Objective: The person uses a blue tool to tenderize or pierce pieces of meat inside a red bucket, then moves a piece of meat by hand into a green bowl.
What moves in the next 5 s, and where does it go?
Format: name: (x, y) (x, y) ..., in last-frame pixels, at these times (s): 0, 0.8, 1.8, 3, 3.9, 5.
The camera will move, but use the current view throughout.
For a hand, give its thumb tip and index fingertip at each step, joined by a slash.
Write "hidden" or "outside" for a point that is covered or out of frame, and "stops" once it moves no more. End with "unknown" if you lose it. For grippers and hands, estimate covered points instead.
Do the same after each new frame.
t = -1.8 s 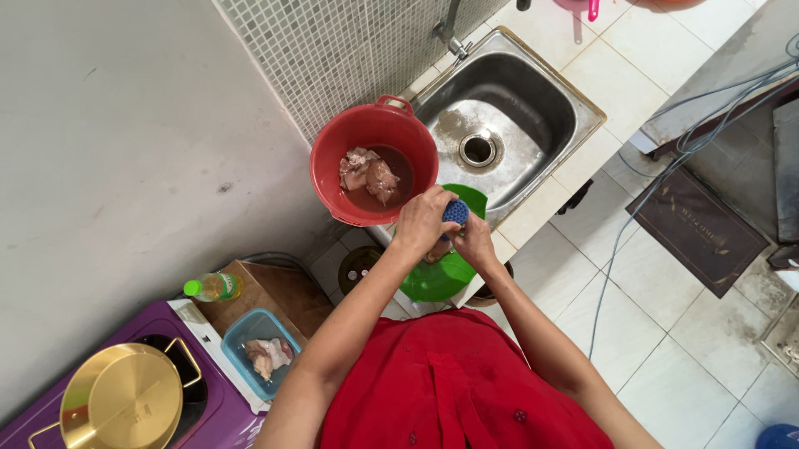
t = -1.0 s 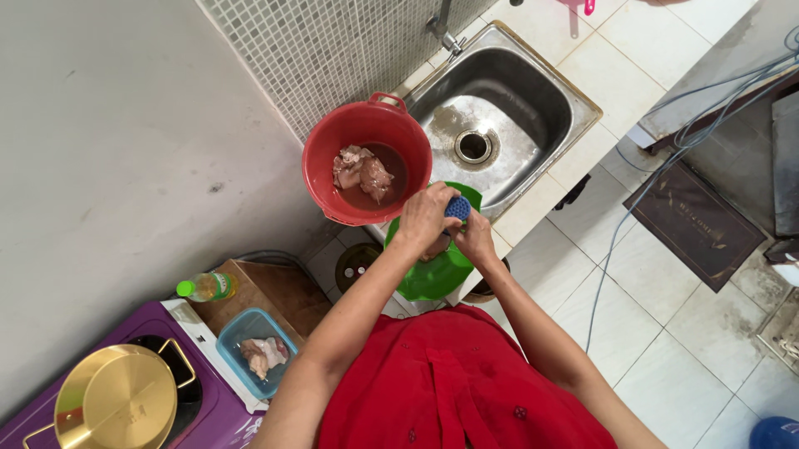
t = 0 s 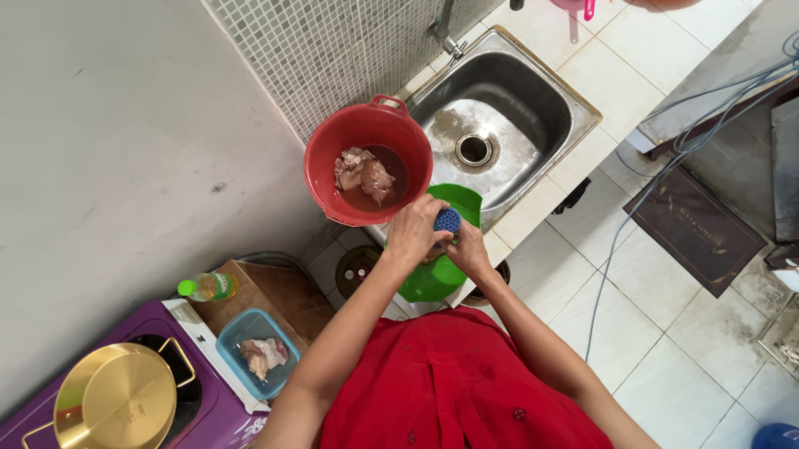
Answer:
blue meat tenderizer: (446, 223) (439, 229) (442, 222) (455, 216) (458, 208) (467, 223)
left hand: (449, 238)/(444, 206) (443, 244)/(437, 213) (444, 237)/(438, 205) (456, 229)/(453, 200) (460, 221)/(458, 191) (468, 239)/(466, 208)
right hand: (443, 234)/(445, 225) (433, 242)/(438, 228) (436, 237)/(440, 225) (447, 224)/(452, 215) (451, 217)/(457, 210) (459, 232)/(463, 225)

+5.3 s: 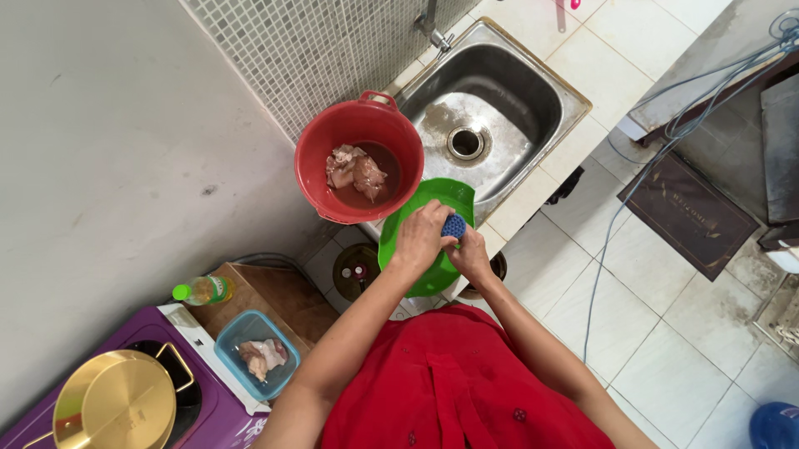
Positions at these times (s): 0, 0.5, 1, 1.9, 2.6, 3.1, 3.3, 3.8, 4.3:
blue meat tenderizer: (452, 228) (446, 228) (438, 235) (425, 238) (419, 243) (413, 233) (411, 236) (406, 227) (409, 229)
left hand: (454, 244)/(450, 212) (449, 243)/(444, 212) (441, 251)/(434, 219) (429, 252)/(421, 221) (424, 259)/(415, 230) (418, 249)/(408, 218) (417, 250)/(406, 221) (411, 243)/(400, 213) (413, 244)/(403, 213)
right hand: (446, 238)/(450, 229) (440, 237)/(444, 226) (432, 248)/(434, 234) (422, 251)/(425, 232) (417, 255)/(419, 233) (410, 248)/(410, 226) (406, 248)/(409, 227) (405, 243)/(404, 217) (405, 244)/(408, 224)

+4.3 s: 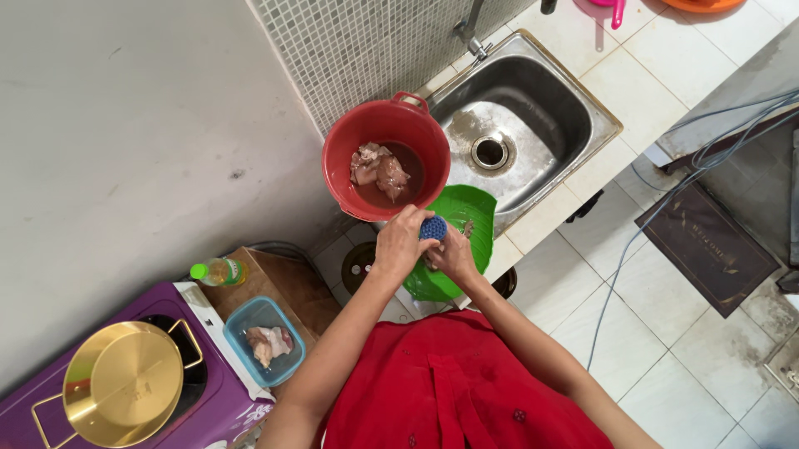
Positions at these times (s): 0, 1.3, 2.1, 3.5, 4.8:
blue meat tenderizer: (433, 229) (457, 229) (453, 234) (449, 241) (472, 227)
left hand: (437, 245)/(430, 213) (461, 245)/(456, 214) (454, 250)/(451, 219) (453, 257)/(448, 224) (472, 242)/(473, 212)
right hand: (426, 244)/(431, 224) (449, 242)/(454, 225) (445, 248)/(450, 234) (440, 254)/(446, 239) (466, 237)/(470, 225)

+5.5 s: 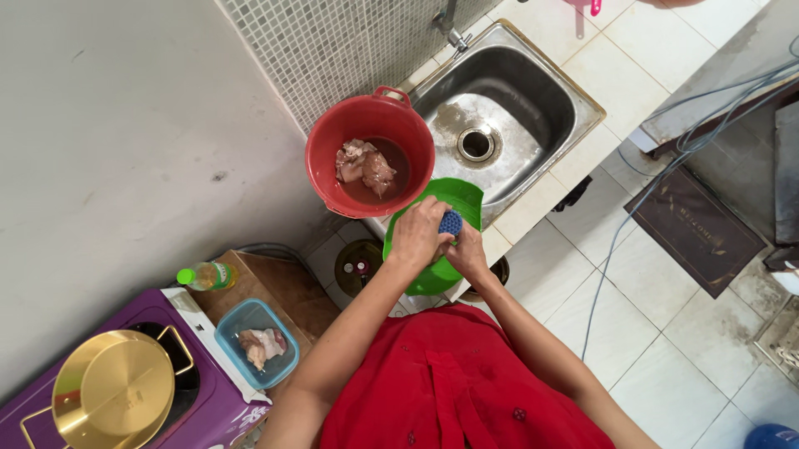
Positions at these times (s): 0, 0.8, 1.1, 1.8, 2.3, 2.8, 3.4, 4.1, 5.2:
blue meat tenderizer: (449, 224) (434, 230) (430, 231) (431, 241) (434, 246) (432, 246) (445, 231) (455, 220) (438, 221)
left hand: (450, 240)/(446, 210) (436, 246)/(430, 214) (432, 247)/(427, 215) (433, 256)/(427, 225) (436, 263)/(430, 231) (434, 262)/(429, 231) (447, 246)/(443, 216) (457, 236)/(452, 205) (440, 234)/(436, 205)
right hand: (443, 236)/(447, 227) (427, 244)/(430, 230) (424, 245)/(427, 232) (423, 255)/(427, 238) (427, 257)/(430, 238) (427, 258)/(429, 236) (441, 245)/(444, 232) (449, 232)/(454, 223) (433, 232)/(437, 220)

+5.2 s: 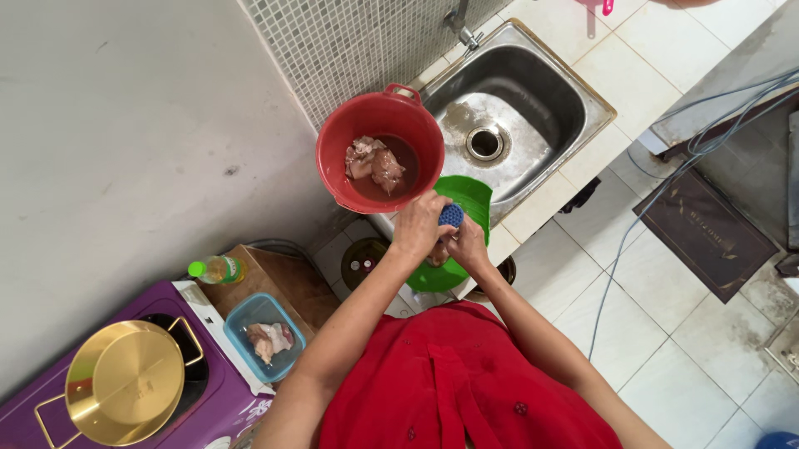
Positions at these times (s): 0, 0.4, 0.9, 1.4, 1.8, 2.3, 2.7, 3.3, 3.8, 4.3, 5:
blue meat tenderizer: (449, 218) (442, 220) (438, 222) (430, 231) (436, 227) (440, 235) (452, 230) (446, 227) (434, 215) (398, 204) (370, 150)
left hand: (451, 232)/(448, 202) (444, 234)/(438, 203) (440, 239)/(434, 208) (435, 247)/(427, 215) (440, 245)/(432, 213) (444, 250)/(438, 219) (454, 248)/(450, 215) (454, 237)/(442, 208) (426, 222)/(420, 208) (386, 220)/(375, 200) (350, 156)/(336, 140)
right hand: (444, 229)/(448, 217) (436, 230)/(440, 221) (431, 236)/(435, 224) (422, 243)/(427, 224) (428, 240)/(433, 226) (435, 246)/(438, 232) (447, 246)/(450, 232) (444, 243)/(450, 220) (430, 217)/(430, 202) (385, 206)/(384, 195) (352, 143)/(358, 137)

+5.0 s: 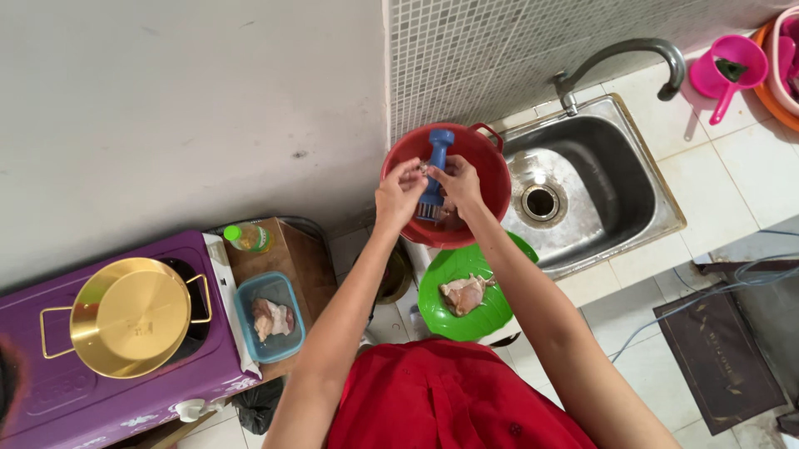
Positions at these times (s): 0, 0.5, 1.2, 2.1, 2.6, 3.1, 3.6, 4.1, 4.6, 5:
raw chicken piece: (463, 294) (463, 294) (463, 294) (463, 294) (468, 291) (462, 289) (461, 293) (459, 292) (470, 287) (498, 266)
left hand: (424, 181)/(416, 161) (424, 175)/(422, 162) (424, 192)/(423, 179) (503, 281)/(506, 272) (471, 295)/(473, 271) (469, 295)/(468, 285) (470, 295)/(469, 286) (476, 281)/(482, 286) (485, 262)/(501, 271) (508, 268)/(514, 265)
right hand: (429, 168)/(435, 163) (422, 172)/(436, 166) (429, 180)/(433, 175) (509, 278)/(508, 277) (488, 293)/(502, 278) (477, 295)/(485, 286) (476, 299)/(484, 295) (478, 290)/(486, 286) (501, 298)/(503, 284) (495, 318)/(493, 302)

